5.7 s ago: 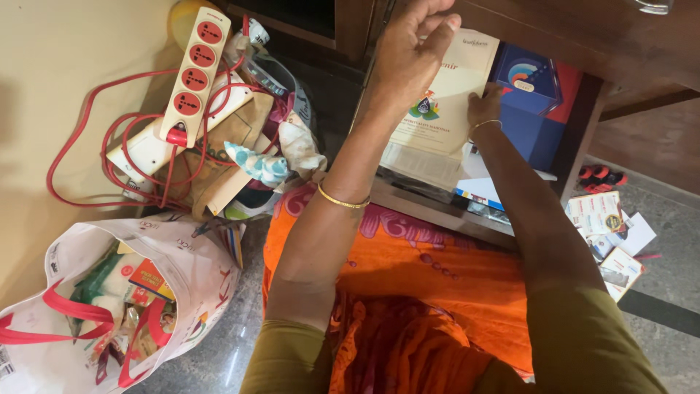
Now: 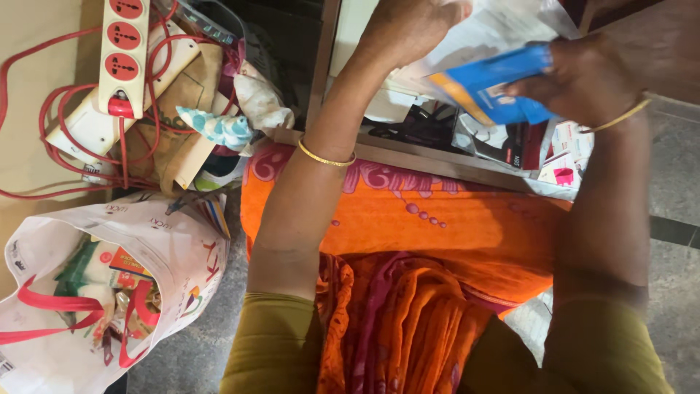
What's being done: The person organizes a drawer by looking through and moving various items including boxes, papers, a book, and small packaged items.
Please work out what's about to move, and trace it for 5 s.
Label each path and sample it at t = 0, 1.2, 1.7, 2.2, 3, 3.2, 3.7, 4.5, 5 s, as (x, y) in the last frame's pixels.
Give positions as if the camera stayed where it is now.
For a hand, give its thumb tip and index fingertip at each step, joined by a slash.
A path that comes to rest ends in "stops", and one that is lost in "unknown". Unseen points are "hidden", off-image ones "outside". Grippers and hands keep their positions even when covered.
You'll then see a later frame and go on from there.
blue and white plastic packets: (492, 79) hidden hidden (422, 45) (453, 52) (452, 49) (472, 18) (466, 36) (464, 30)
black and red N95 mask packet: (494, 142) (494, 142) (492, 137) (518, 32) (503, 51) (502, 59) (505, 60) (534, 64) (530, 57)
right hand: (509, 89)/(510, 68) (503, 56)/(515, 20) (478, 125)/(467, 126) outside/(575, 9) (503, 28)/outside (485, 46)/outside (508, 65)/(519, 28) (531, 53)/(547, 30) (521, 45)/(536, 27)

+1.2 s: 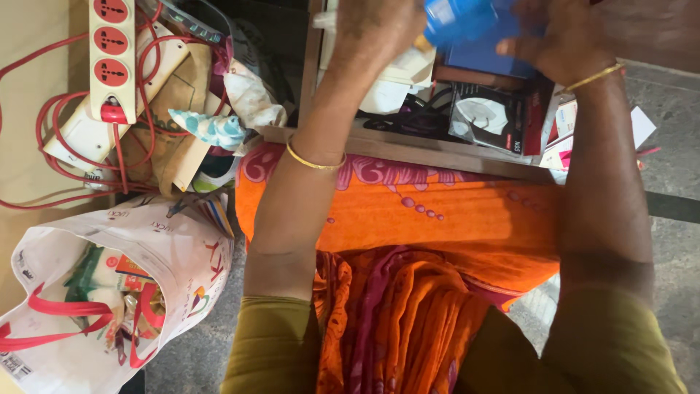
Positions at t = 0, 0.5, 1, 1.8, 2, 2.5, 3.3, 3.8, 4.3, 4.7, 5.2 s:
blue and white plastic packets: hidden hidden (421, 38) (451, 45) (449, 42) (470, 9) (466, 29) (465, 22) (451, 51) (449, 35) (529, 96)
black and red N95 mask packet: (487, 118) (491, 131) (510, 23) (495, 43) (493, 52) (497, 52) (534, 56) (529, 49) (509, 75) (502, 66) (510, 47)
right hand: (503, 49)/(516, 11) (479, 120)/(468, 120) outside (503, 19)/outside (484, 39)/outside (508, 57)/(518, 19) (533, 44)/(549, 20) (523, 36)/(539, 18) (502, 63)/(496, 32) (501, 53)/(508, 25) (525, 33)/outside

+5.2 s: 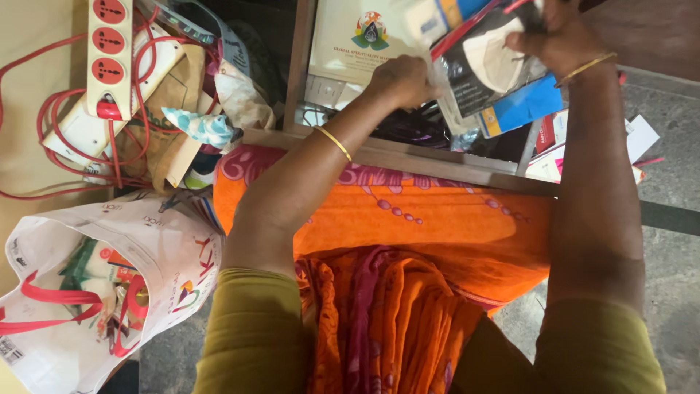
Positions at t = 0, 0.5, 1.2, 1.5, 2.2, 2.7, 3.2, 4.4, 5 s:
blue and white plastic packets: (520, 106) (468, 106) (458, 105) (459, 106) (528, 123) (562, 130) (544, 116) (391, 82) (383, 98)
black and red N95 mask packet: (489, 60) (466, 46) (470, 39) (464, 36) (511, 47) (516, 47) (501, 35) (436, 10) hidden
cream Souvenir booklet: (366, 35) (366, 35) (366, 35) (366, 35) (366, 35) (386, 23) (396, 9) outside outside
left hand: (436, 98)/(419, 88) (445, 33)/(446, 26) (449, 16)/(442, 2) (434, 10)/(426, 3) (387, 66)/(391, 52) (417, 73)/(417, 62) (395, 30)/(410, 16) (396, 25)/(405, 17) (396, 58)/(405, 54)
right hand: (514, 45)/(517, 10) (481, 40)/outside (498, 11)/outside (512, 5)/outside (527, 53)/(533, 16) (526, 53)/(535, 16) (510, 41)/(517, 3) (400, 49)/(424, 6) (406, 65)/(411, 48)

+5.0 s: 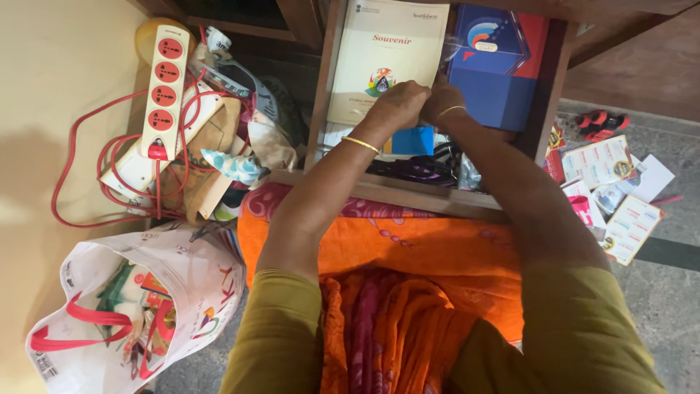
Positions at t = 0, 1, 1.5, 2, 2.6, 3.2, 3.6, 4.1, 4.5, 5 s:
left hand: (412, 107)/(420, 103) (390, 135)/(411, 109) (373, 119)/(384, 79) (379, 121)/(384, 78) (373, 114)/(382, 72) (386, 118)/(379, 77) (373, 116)/(376, 79) (375, 117)/(378, 79) stops
right hand: (420, 110)/(425, 95) (410, 157)/(423, 108) (424, 141)/(419, 106) (420, 156)/(416, 110) (406, 165)/(399, 149) (416, 154)/(394, 122) (438, 113)/(440, 65) (428, 104)/(444, 43) (421, 97)/(432, 48) (461, 60)/(473, 21)

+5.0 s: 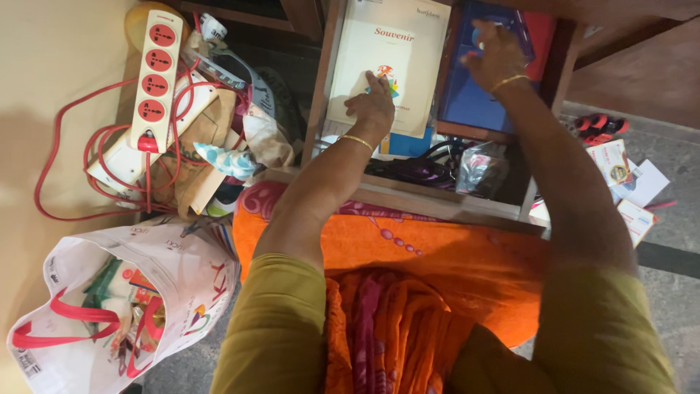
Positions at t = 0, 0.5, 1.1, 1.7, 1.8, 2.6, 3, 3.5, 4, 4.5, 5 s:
left hand: (381, 116)/(379, 76) (374, 109)/(377, 73) (385, 116)/(383, 66) (379, 93)/(385, 60) (380, 90)/(381, 64) (376, 92)/(376, 67) (374, 96)/(376, 67) (385, 114)/(382, 65) (387, 104)/(384, 54) (404, 90)/(397, 64) (442, 208)/(458, 175)
right hand: (464, 61)/(478, 21) (454, 126)/(464, 76) (446, 116)/(444, 65) (384, 65)/(382, 30) (382, 64)/(381, 28) (415, 116)/(421, 66) (453, 134)/(457, 74) (453, 139)/(457, 76) (473, 124)/(477, 75) (651, 280)/(672, 267) (508, 304)/(515, 298)

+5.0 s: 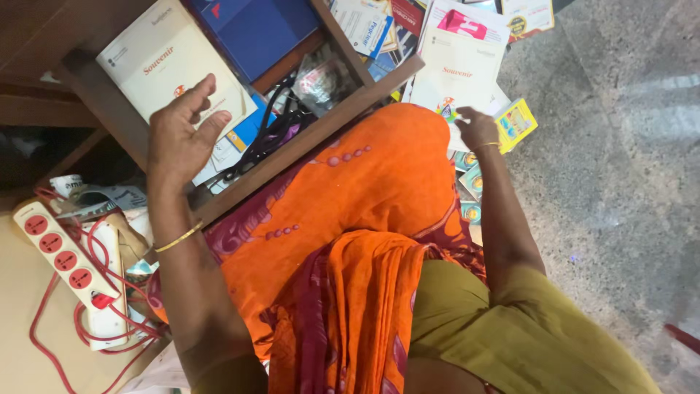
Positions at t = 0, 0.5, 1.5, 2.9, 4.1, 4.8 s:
cream Souvenir booklet: (454, 85) (454, 85) (475, 78) (500, 16) (477, 11) (481, 12)
left hand: (227, 117)/(208, 79) (295, 89)/(296, 59) (482, 81)/(482, 61) (462, 7)/outside outside outside
right hand: (457, 122)/(460, 112) (463, 131)/(468, 130) (478, 121)/(473, 127) (558, 50)/(534, 30) (473, 109)/(473, 112) (411, 105)/(402, 112)

